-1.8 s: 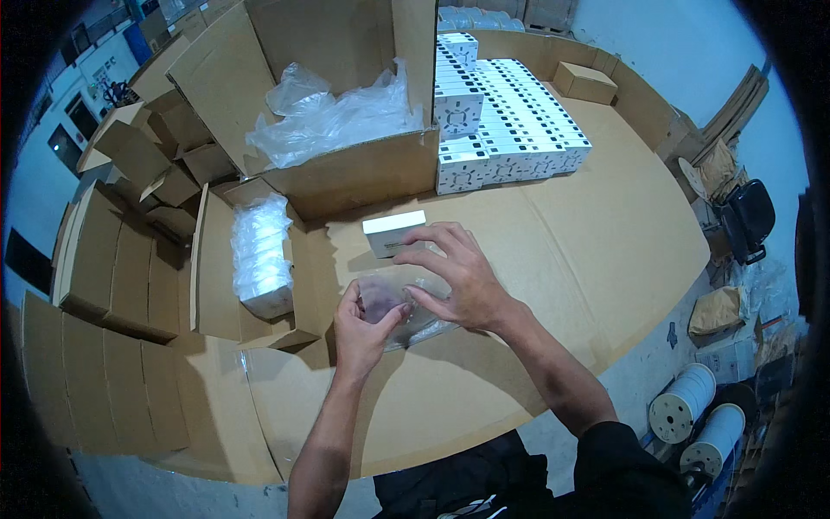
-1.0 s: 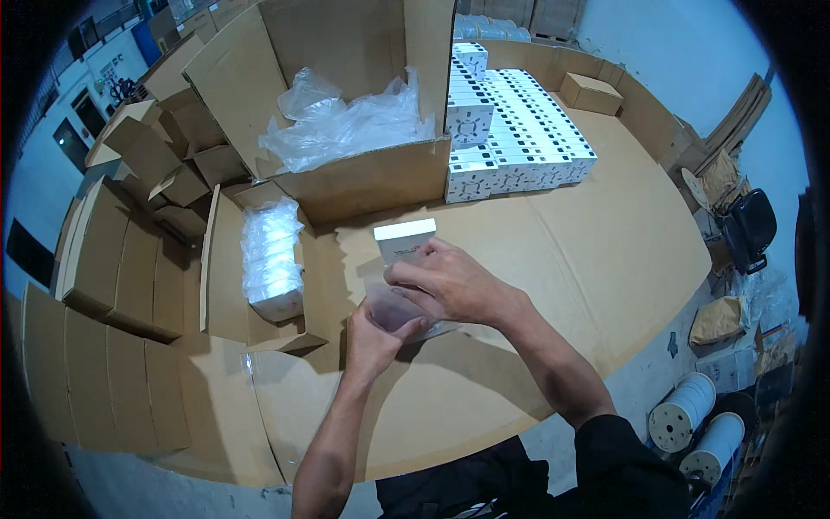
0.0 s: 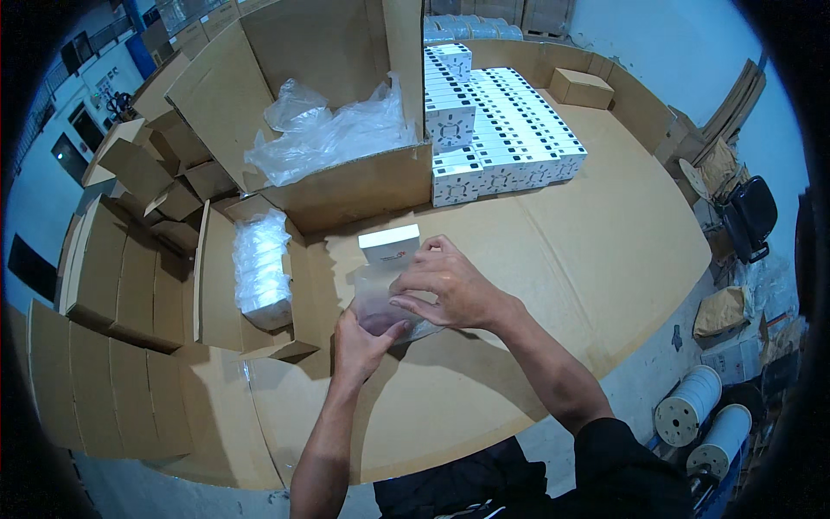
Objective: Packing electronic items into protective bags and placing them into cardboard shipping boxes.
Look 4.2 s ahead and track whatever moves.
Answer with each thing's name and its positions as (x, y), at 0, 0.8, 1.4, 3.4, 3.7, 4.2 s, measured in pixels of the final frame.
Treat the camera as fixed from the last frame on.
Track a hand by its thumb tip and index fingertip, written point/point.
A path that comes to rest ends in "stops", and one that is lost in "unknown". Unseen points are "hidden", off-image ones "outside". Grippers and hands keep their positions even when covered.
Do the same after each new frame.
white square electronic device: (389, 245) (389, 245) (395, 237) (386, 278) (378, 270) (376, 261)
clear plastic bag: (389, 302) (396, 296) (392, 299) (389, 301) (385, 288) (380, 277)
left hand: (406, 325)/(387, 299) (407, 329)/(387, 304) (401, 328)/(382, 303) (397, 319)/(376, 294) (373, 289)/(373, 283) (365, 275)/(366, 269)
right hand: (402, 308)/(402, 298) (423, 231)/(413, 211) (419, 236)/(418, 220) (413, 253)/(417, 245) (410, 240)/(412, 226) (405, 251)/(399, 243)

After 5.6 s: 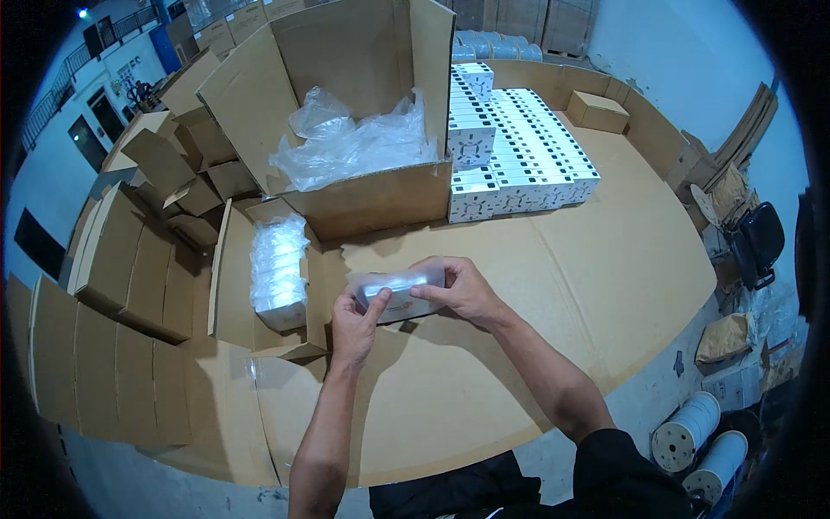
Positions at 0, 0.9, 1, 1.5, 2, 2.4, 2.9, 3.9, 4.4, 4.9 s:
white square electronic device: (401, 297) (408, 302) (406, 302) (412, 301) (401, 306) (383, 259) (279, 298) (282, 324) stops
clear plastic bag: (399, 292) (405, 296) (404, 296) (410, 297) (402, 304) (383, 256) (275, 296) (281, 321) stops
left hand: (386, 291)/(381, 279) (373, 284)/(366, 282) (372, 285)/(365, 280) (397, 303)/(394, 284) (407, 307)/(396, 285) (400, 366)/(377, 331) (393, 414)/(381, 389) (395, 406)/(382, 377) (419, 317)/(413, 288) (419, 316)/(416, 289)
right hand: (413, 293)/(408, 277) (428, 297)/(419, 276) (421, 306)/(410, 290) (423, 300)/(411, 279) (424, 306)/(415, 288) (422, 260)/(416, 239) (326, 295)/(308, 270) (299, 329)/(293, 312) (448, 236)/(442, 220) (499, 98)/(495, 79)

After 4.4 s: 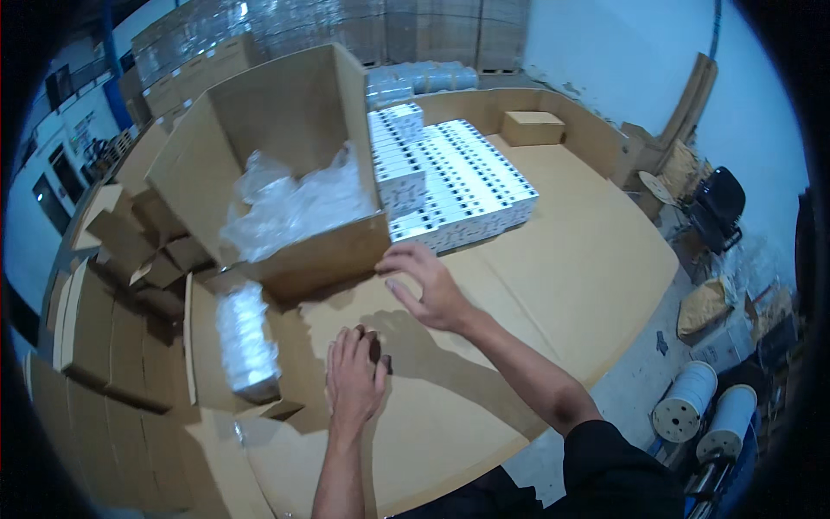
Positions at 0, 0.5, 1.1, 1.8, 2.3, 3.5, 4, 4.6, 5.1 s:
white square electronic device: (409, 125) (409, 125) (404, 128) (458, 162) (371, 310) (355, 306) stops
clear plastic bag: hidden hidden hidden hidden hidden hidden hidden (271, 235) (260, 202)
left hand: (383, 361)/(372, 336) (383, 361)/(375, 336) (380, 356)/(372, 335) (380, 359)/(373, 336) (335, 328)/(340, 318) (347, 327)/(314, 298) (271, 233)/(255, 221) (254, 247)/(262, 226) (240, 175)/(240, 159)
right hand: (394, 285)/(386, 270) (431, 136)/(426, 118) (416, 135)/(412, 115) (469, 171)/(470, 153) (393, 312)/(387, 292) (387, 317)/(382, 287) stops

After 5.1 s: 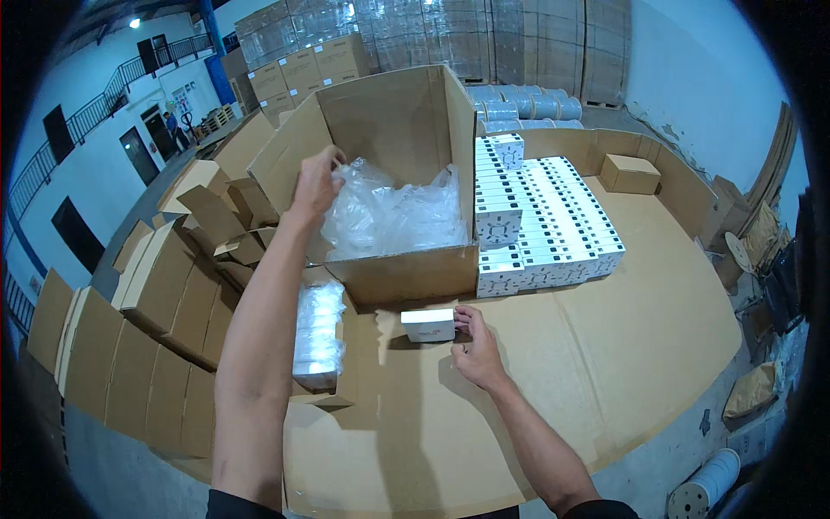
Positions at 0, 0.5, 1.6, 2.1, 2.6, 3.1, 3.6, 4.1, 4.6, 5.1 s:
clear plastic bag: (355, 208) (396, 262) (428, 379) (423, 388) (423, 375) (411, 384) (403, 376) (404, 369) (417, 376) (424, 378)
left hand: (340, 178)/(342, 164) (376, 243)/(343, 200) (407, 360)/(402, 352) (385, 355)/(396, 367) (377, 354)/(383, 357) (392, 356)/(388, 355) (381, 350)/(382, 353) (380, 351)/(385, 356) (378, 353)/(380, 356) (392, 357)/(390, 361)
right hand: (459, 344)/(459, 309) (462, 333)/(476, 297) (453, 347)/(456, 341) (469, 340)/(470, 332) (445, 368)/(447, 364) (437, 378)/(437, 373) (430, 400)/(429, 381) (421, 390)/(427, 372) (453, 366)/(453, 360) (443, 364)/(444, 358)

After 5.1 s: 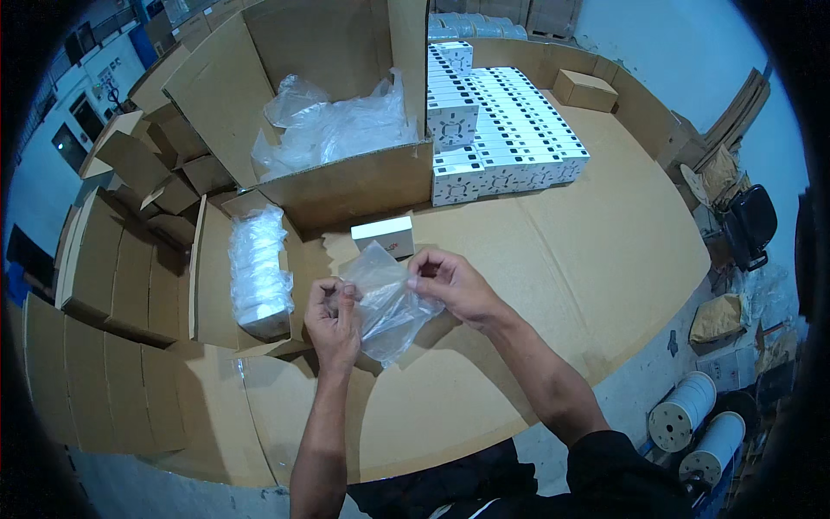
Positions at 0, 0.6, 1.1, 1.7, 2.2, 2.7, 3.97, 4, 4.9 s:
clear plastic bag: (388, 302) (394, 308) (391, 304) (397, 299) (401, 309) (401, 314) (394, 317) (395, 317) (384, 287)
left hand: (349, 283)/(347, 289) (360, 285)/(360, 300) (335, 282)/(334, 277) (385, 310)/(370, 313) (405, 325)/(377, 317) (404, 324)/(377, 310) (392, 314)/(369, 307) (391, 313)/(368, 307) (400, 316)/(379, 294)
right hand: (408, 283)/(407, 276) (407, 278)/(412, 277) (422, 260)/(422, 272) (435, 248)/(443, 233) (412, 282)/(412, 269) (401, 291)/(402, 271) (406, 307)/(408, 296) (404, 308)/(407, 297) (404, 260)/(400, 246)

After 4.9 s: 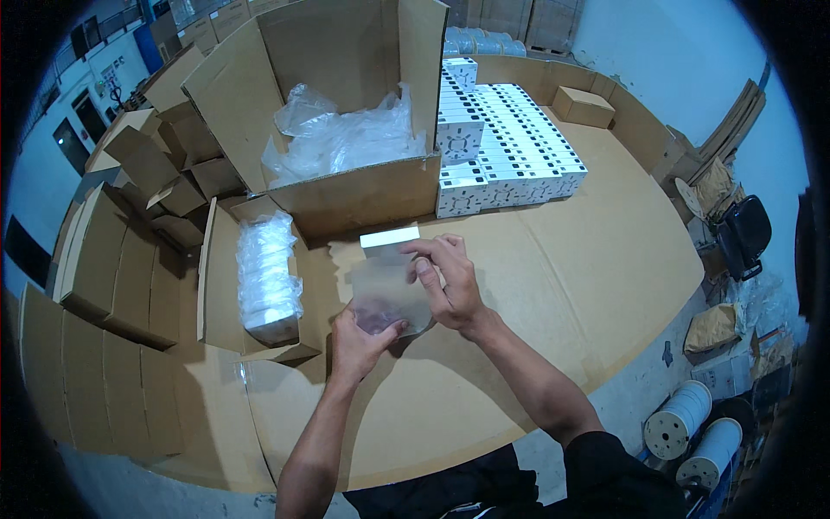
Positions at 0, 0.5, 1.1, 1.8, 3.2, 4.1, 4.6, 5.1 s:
white square electronic device: (389, 244) (389, 244) (390, 245) (415, 212) (394, 263) (394, 286) (379, 279) (382, 291)
clear plastic bag: (390, 295) (393, 295) (382, 287) (391, 298) (391, 304) (405, 318) (390, 309) (382, 284)
left hand: (404, 324)/(383, 302) (400, 323)/(385, 309) (396, 317)/(376, 301) (399, 327)/(378, 310) (397, 329)/(376, 309) (386, 281)/(383, 278) (344, 274)/(359, 272) (335, 271)/(342, 248)
right hand: (412, 269)/(408, 255) (418, 281)/(408, 254) (425, 263)/(407, 236) (443, 230)/(452, 223) (423, 254)/(429, 239) (409, 263)/(411, 253) (410, 263)/(408, 260) (419, 257)/(418, 253)

